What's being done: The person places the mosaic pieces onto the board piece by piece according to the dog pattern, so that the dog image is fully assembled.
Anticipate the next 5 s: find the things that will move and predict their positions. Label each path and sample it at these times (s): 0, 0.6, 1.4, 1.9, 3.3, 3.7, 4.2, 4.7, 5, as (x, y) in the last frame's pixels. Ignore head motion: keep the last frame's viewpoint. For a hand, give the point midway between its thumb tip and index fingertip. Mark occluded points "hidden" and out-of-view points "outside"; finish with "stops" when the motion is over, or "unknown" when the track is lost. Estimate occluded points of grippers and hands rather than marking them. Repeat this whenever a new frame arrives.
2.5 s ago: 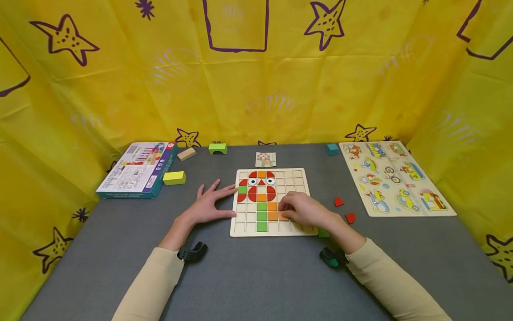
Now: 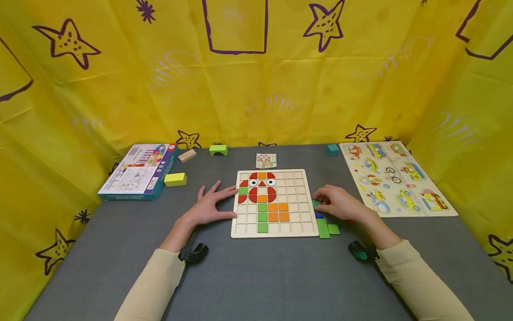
teal quarter-circle tile: (316, 203) (316, 201) (303, 199) (292, 204) stops
green square tile: (324, 234) (324, 234) (324, 234) (324, 234) (324, 234) (324, 234) (323, 232) (324, 234) (321, 220)
right hand: (313, 207) (314, 201) (300, 201) (287, 204) (321, 220) (320, 227) stops

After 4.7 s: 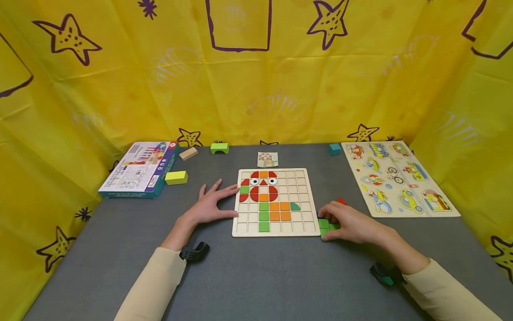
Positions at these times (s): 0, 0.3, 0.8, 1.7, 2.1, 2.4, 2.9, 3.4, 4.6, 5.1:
green square tile: (325, 234) (323, 220) (320, 212) (299, 213) (295, 216) stops
green square tile: (323, 223) (323, 223) (323, 223) (323, 223) (323, 223) (323, 223) (323, 223) (323, 222) (299, 226) (298, 227)
right hand: (318, 229) (318, 226) (317, 213) (297, 211) (293, 214) (302, 210) (317, 219) (319, 225) (294, 226) (301, 221)

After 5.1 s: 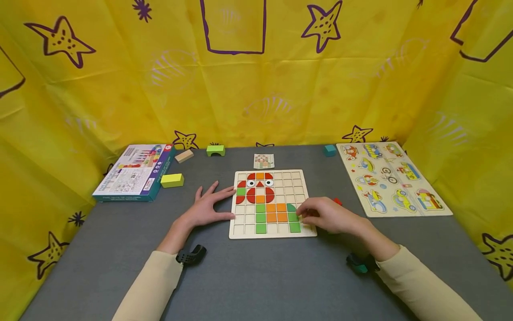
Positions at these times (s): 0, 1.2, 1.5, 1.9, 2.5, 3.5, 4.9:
red quarter-circle tile: hidden hidden (348, 219) (348, 219) (348, 219) (348, 217) (296, 189)
right hand: (298, 221) (328, 220) (334, 211) (336, 203) (338, 205) (344, 220) (293, 189)

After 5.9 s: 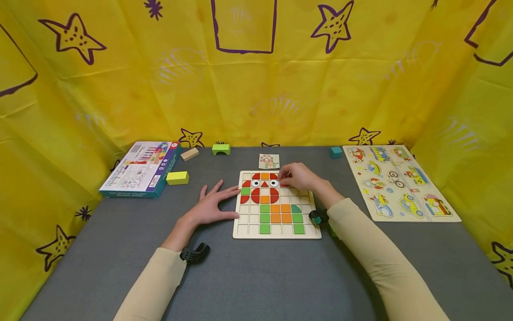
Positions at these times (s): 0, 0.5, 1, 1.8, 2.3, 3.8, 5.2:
green square tile: (333, 233) (333, 233) (333, 233) (333, 233) (333, 233) (336, 231) (299, 191)
right hand: (277, 182) (278, 181) (297, 180) (336, 199) (340, 207) (334, 229) (296, 190)

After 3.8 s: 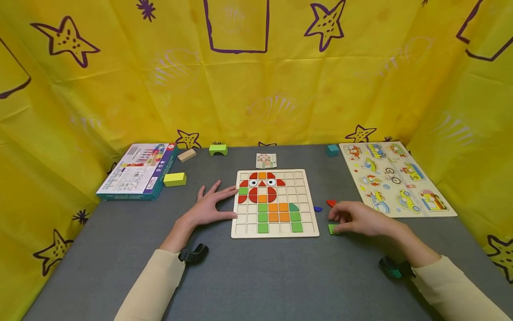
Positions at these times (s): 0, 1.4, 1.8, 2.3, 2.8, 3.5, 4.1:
green square tile: (333, 228) (296, 190) (283, 188) stops
right hand: (331, 227) (293, 189) (280, 186) (277, 189) (295, 186) (328, 202) (321, 200)

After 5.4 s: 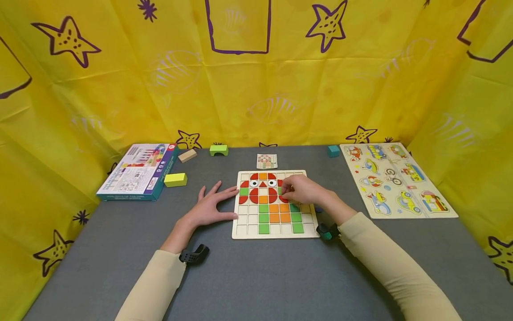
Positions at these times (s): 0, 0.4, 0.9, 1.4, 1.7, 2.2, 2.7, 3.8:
small blue tile: (318, 210) (318, 210) (318, 210) (318, 210) (317, 209) (318, 209) (318, 205) (304, 208)
right hand: (280, 199) (279, 200) (287, 196) (307, 200) (313, 207) (315, 212) (314, 210) (301, 212)

